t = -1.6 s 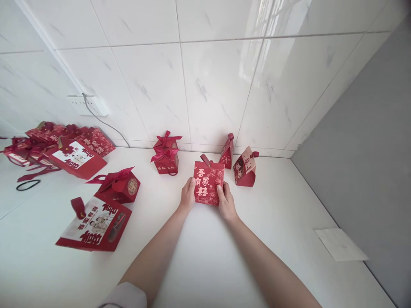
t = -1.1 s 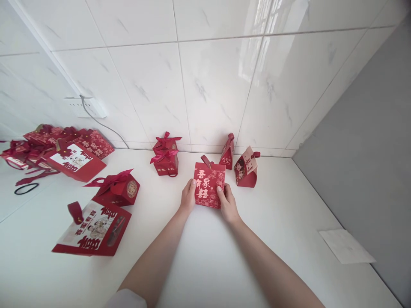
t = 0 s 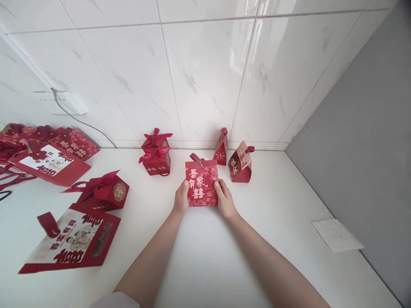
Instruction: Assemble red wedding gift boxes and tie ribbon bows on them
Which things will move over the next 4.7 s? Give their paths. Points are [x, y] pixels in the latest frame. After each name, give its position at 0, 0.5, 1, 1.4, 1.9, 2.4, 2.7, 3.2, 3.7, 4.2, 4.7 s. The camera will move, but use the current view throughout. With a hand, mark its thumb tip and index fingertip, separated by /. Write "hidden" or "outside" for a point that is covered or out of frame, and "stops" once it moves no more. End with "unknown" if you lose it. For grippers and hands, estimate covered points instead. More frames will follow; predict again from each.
red floral gift box with gold characters and loop handle: [202, 183] [204, 185] [204, 183] [203, 179] [205, 182] [206, 183] [205, 182] [206, 175] [202, 179] [202, 177] [210, 183]
left hand: [187, 181]/[196, 181] [197, 186]/[197, 181] [196, 184]/[191, 178] [190, 181]/[195, 186] [191, 186]/[195, 188] [192, 188]/[196, 188] [191, 185]/[195, 186] [193, 185]/[194, 173] [202, 191]/[194, 171] [204, 194]/[192, 171] [209, 204]/[204, 176]
right hand: [216, 183]/[211, 182] [216, 183]/[213, 185] [220, 181]/[213, 180] [221, 181]/[217, 173] [217, 183]/[213, 174] [217, 182]/[213, 177] [219, 182]/[213, 175] [203, 200]/[221, 173] [211, 190]/[216, 184] [213, 190]/[218, 201] [217, 191]/[217, 198]

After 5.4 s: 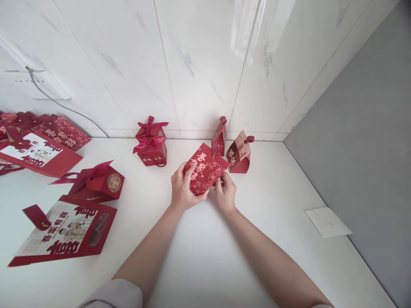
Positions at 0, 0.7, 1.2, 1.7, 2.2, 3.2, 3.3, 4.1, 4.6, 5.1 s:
red floral gift box with gold characters and loop handle: [205, 169] [199, 172] [201, 175] [194, 162] [199, 169] [193, 178] [195, 178] [188, 182] stops
left hand: [206, 189]/[195, 164] [198, 182]/[192, 163] [195, 180]/[198, 165] [180, 169]/[184, 162] [186, 171]/[186, 168] [190, 171]/[175, 157] [196, 169]/[185, 155] [185, 169]/[182, 172] [186, 170]/[184, 175] [184, 171]/[185, 174]
right hand: [217, 177]/[214, 178] [210, 180]/[209, 165] [207, 181]/[211, 163] [201, 185]/[210, 163] [215, 173]/[212, 173] [208, 180]/[207, 180] [207, 181]/[206, 181] [203, 185]/[202, 187] stops

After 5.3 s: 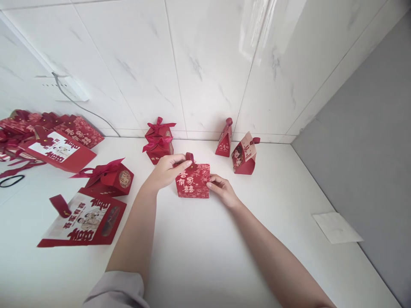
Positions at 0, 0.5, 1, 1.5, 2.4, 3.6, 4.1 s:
red floral gift box with gold characters and loop handle: [194, 181] [194, 181] [193, 181] [193, 181] [194, 181] [201, 172] [204, 174]
left hand: [192, 163]/[192, 168] [197, 166]/[194, 169] [193, 167]/[191, 168] [193, 166]/[194, 164] [196, 166]/[201, 162] [187, 167]/[193, 167] [187, 173]/[196, 171]
right hand: [208, 184]/[208, 185] [208, 184]/[207, 185] [208, 184]/[208, 185] [208, 184]/[207, 185] [208, 183]/[208, 185] [215, 176]/[218, 163] [221, 173]/[215, 170]

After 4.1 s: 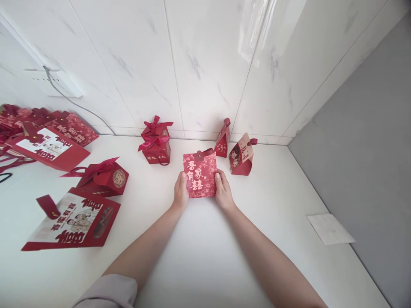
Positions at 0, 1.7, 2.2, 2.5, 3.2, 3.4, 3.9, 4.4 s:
left hand: [184, 173]/[193, 171] [184, 173]/[189, 164] [194, 179]/[190, 164] [187, 174]/[184, 165] [194, 180]/[186, 182] [194, 180]/[187, 181] [191, 177]/[185, 180] [193, 179]/[184, 183]

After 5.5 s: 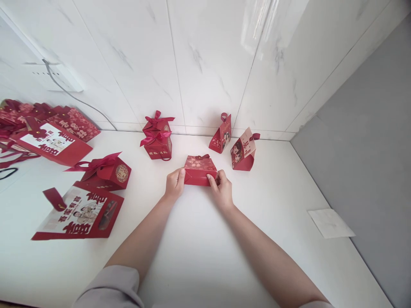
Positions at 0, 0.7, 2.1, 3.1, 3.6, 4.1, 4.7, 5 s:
red floral gift box with gold characters and loop handle: [200, 170] [198, 173] [201, 172] [199, 177] [199, 181] [202, 187] stops
left hand: [184, 171]/[186, 180] [194, 176]/[189, 174] [192, 175]/[196, 176] [194, 174]/[192, 171] [196, 177]/[193, 173] [198, 183]/[198, 177] stops
right hand: [210, 175]/[217, 182] [214, 177]/[216, 186] [203, 188]/[201, 181] [213, 178]/[215, 164] [217, 177]/[213, 173] [221, 191]/[221, 190] [223, 194]/[226, 197] [224, 191]/[227, 193]

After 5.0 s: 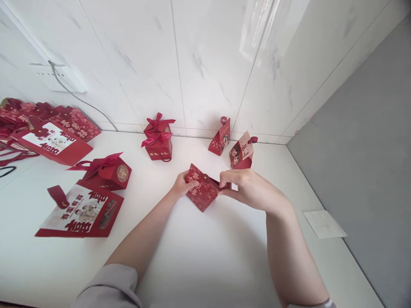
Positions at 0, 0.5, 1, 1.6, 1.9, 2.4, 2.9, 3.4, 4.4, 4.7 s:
red floral gift box with gold characters and loop handle: [202, 187] [201, 184] [201, 185] [199, 188] [200, 187] [202, 183] [205, 181] [196, 199] stops
left hand: [199, 183]/[199, 177] [198, 180]/[195, 173] [196, 178]/[194, 173] [194, 180]/[197, 181] [195, 178]/[199, 179] [195, 179]/[199, 181] [195, 185]/[197, 183] [195, 186]/[197, 188] [199, 180]/[203, 183] [199, 179]/[201, 181]
right hand: [224, 191]/[227, 192] [227, 178]/[220, 175] [226, 174]/[226, 176] [221, 178]/[218, 182] [221, 177]/[219, 182] [214, 189]/[214, 182] [218, 187]/[217, 188] [215, 188]/[205, 180] [214, 180]/[213, 184] [213, 179]/[213, 183]

